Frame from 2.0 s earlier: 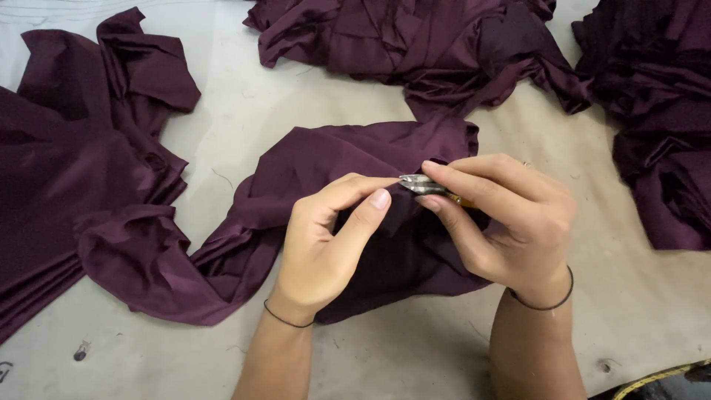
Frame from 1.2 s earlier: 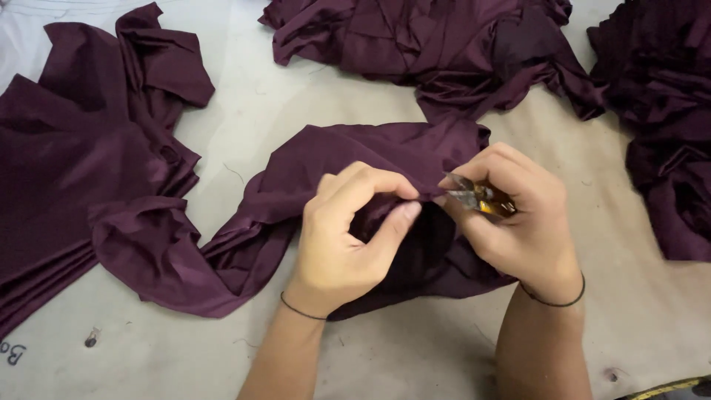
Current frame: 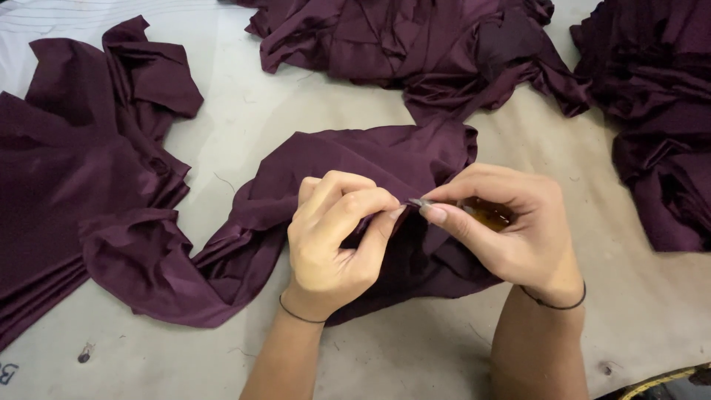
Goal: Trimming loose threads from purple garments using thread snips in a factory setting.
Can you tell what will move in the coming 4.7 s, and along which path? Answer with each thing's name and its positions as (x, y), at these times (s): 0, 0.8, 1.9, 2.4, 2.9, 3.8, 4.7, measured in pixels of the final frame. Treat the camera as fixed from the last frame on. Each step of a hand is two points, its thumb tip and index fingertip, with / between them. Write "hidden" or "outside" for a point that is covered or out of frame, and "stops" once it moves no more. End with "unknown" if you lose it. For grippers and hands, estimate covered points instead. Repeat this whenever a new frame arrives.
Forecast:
yellow-handled thread snips: (469, 210) (463, 202) (491, 172) (467, 182) (443, 199) (487, 199) (473, 174)
left hand: (393, 201)/(395, 210) (389, 197)/(387, 205) (351, 212)/(353, 216) (358, 186)/(319, 218) (368, 188)/(333, 226) (370, 189)/(334, 226) (350, 213)/(337, 212)
right hand: (426, 209)/(426, 202) (429, 204)/(419, 192) (472, 184)/(473, 185) (438, 183)/(434, 141) (425, 198)/(437, 173) (420, 208)/(446, 143) (440, 181)/(444, 137)

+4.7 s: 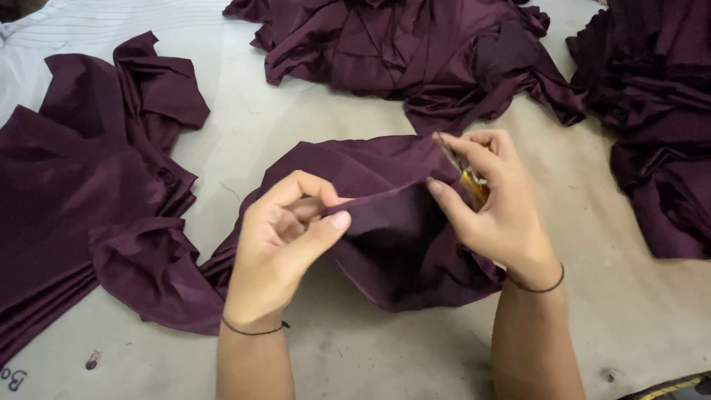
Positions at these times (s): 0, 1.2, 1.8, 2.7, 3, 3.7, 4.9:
yellow-handled thread snips: (467, 178) (644, 160) (454, 193) (601, 151) (602, 151) (631, 150) (637, 53)
purple long-sleeved satin top: (372, 222) (383, 208) (366, 214) (401, 206) (399, 206) (422, 202) (366, 108)
left hand: (347, 215)/(335, 214) (273, 215)/(269, 210) (348, 206)/(343, 198) (343, 214)/(345, 217) (341, 204)/(346, 209) (372, 209)/(370, 223) (152, 83)/(144, 44)
right hand: (434, 185)/(438, 143) (605, 128)/(611, 138) (404, 210)/(409, 161) (568, 127)/(570, 142) (571, 124)/(572, 142) (609, 120)/(611, 137) (567, 74)/(586, 64)

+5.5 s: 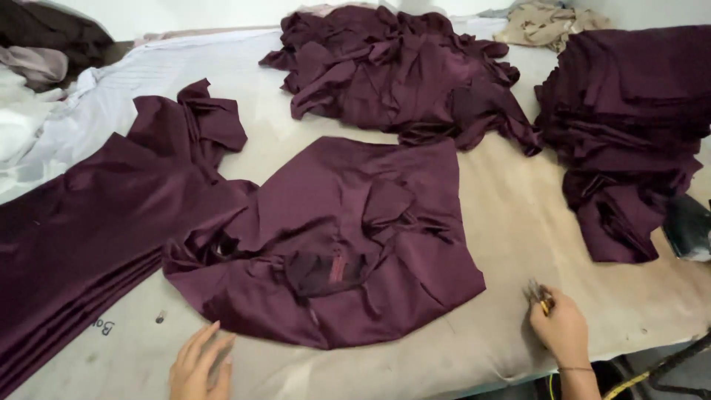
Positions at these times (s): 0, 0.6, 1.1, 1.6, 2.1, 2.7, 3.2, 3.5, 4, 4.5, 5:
yellow-handled thread snips: (541, 298) (542, 278) stops
purple long-sleeved satin top: (344, 239) (342, 245) (334, 263) (335, 273) (352, 281) (398, 279) (383, 327) (381, 344) (384, 395) (348, 262) (345, 257)
left hand: (228, 357)/(234, 336) (235, 309)/(239, 304) (283, 382)/(261, 355) outside/(226, 399) (323, 387)/(295, 370) (372, 363)/(334, 341) (166, 312)/(173, 291) (166, 344)/(178, 335) (107, 317)/(117, 294) (220, 226)/(180, 206) (252, 267)/(237, 267)
right hand: (533, 300)/(540, 287) (449, 297)/(441, 287) (395, 391)/(401, 333) outside/(359, 394) (322, 359)/(280, 352) (553, 244)/(527, 242) (607, 308)/(632, 307) (624, 293)/(604, 276) unknown

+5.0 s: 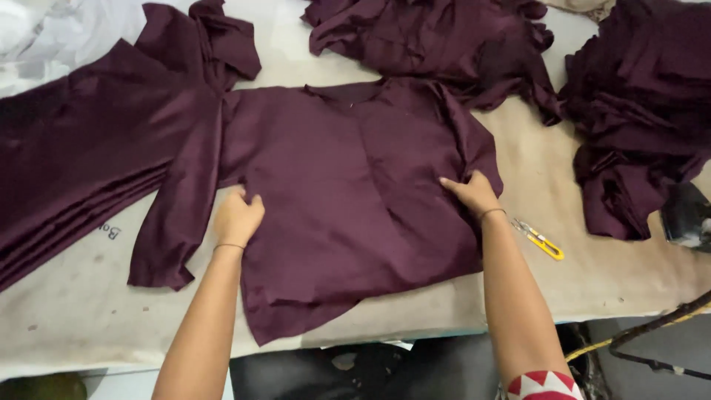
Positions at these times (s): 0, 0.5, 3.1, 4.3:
purple long-sleeved satin top: (350, 200) (327, 211) outside (31, 146)
left hand: (258, 196)/(243, 195) (207, 237)/(205, 235) outside outside
right hand: (442, 180)/(465, 178) (510, 202)/(510, 193) outside outside

